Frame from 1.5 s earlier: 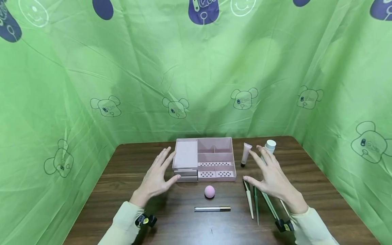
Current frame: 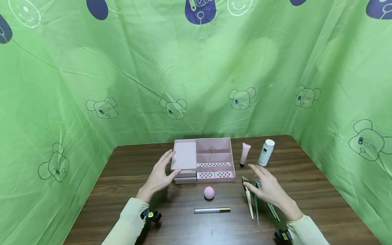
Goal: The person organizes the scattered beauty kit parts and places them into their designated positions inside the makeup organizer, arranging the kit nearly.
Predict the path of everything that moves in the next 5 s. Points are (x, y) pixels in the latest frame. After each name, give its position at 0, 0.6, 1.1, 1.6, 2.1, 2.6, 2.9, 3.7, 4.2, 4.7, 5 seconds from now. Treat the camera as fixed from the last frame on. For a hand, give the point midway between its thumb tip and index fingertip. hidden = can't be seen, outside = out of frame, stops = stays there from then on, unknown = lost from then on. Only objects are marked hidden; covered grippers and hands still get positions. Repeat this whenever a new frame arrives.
right hand: (247, 175) (244, 179) (244, 181) (244, 183) (244, 185) (244, 186) (243, 187) (242, 191) (242, 190) (242, 189) (242, 186)

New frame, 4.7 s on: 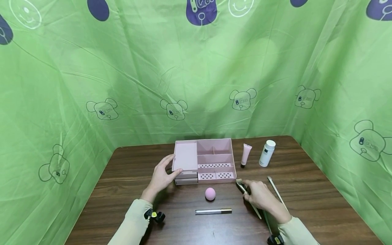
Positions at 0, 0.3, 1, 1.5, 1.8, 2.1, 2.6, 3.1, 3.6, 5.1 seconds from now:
cream-handled makeup brush: (250, 200) (249, 198) (247, 193) (240, 188) (237, 185) (233, 181) (229, 175) (221, 169) (215, 165) (194, 155)
right hand: (244, 190) (244, 187) (242, 183) (235, 178) (232, 175) (229, 172) (225, 167) (217, 161) (211, 157) (191, 147)

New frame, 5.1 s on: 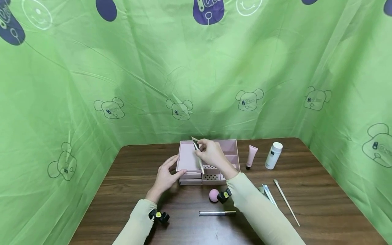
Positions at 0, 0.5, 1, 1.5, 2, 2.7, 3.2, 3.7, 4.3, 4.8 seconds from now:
cream-handled makeup brush: (199, 156) (194, 152) (192, 149) (191, 148) (189, 148) (185, 155) stops
right hand: (195, 148) (191, 145) (189, 142) (189, 141) (187, 142) (183, 142) (183, 144) (187, 147) (191, 147) (199, 150)

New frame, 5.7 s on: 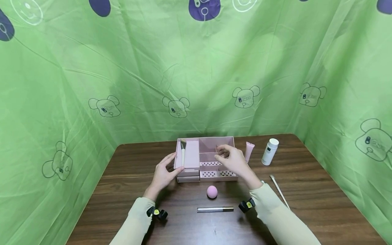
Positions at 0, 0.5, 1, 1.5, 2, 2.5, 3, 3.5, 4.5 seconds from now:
right hand: (215, 154) (223, 158) (232, 161) (237, 164) (242, 168) (247, 172) (251, 174) (256, 176) (258, 183)

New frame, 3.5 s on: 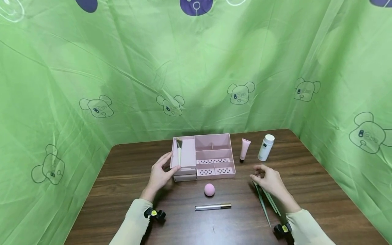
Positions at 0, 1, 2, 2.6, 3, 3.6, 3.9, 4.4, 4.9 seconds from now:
green-handled makeup brush: (262, 202) (262, 202) (262, 203) (262, 204) (261, 204) (261, 201) (260, 198) (258, 194) (254, 190)
right hand: (253, 173) (255, 179) (255, 187) (252, 189) (252, 189) (251, 185) (250, 182) (248, 177) (244, 172)

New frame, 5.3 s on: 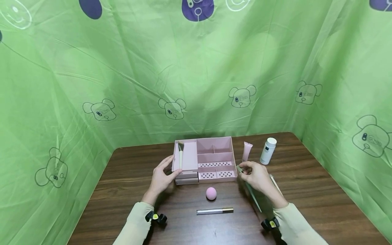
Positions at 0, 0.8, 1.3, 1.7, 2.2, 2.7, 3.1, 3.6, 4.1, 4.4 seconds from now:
green-handled makeup brush: (250, 189) (238, 181) (231, 175) (225, 172) (220, 170) (216, 168) (211, 167) (205, 163) (203, 161) (200, 160)
right hand: (241, 172) (230, 164) (223, 159) (218, 157) (212, 153) (208, 152) (203, 150) (198, 147) (195, 145) (193, 145)

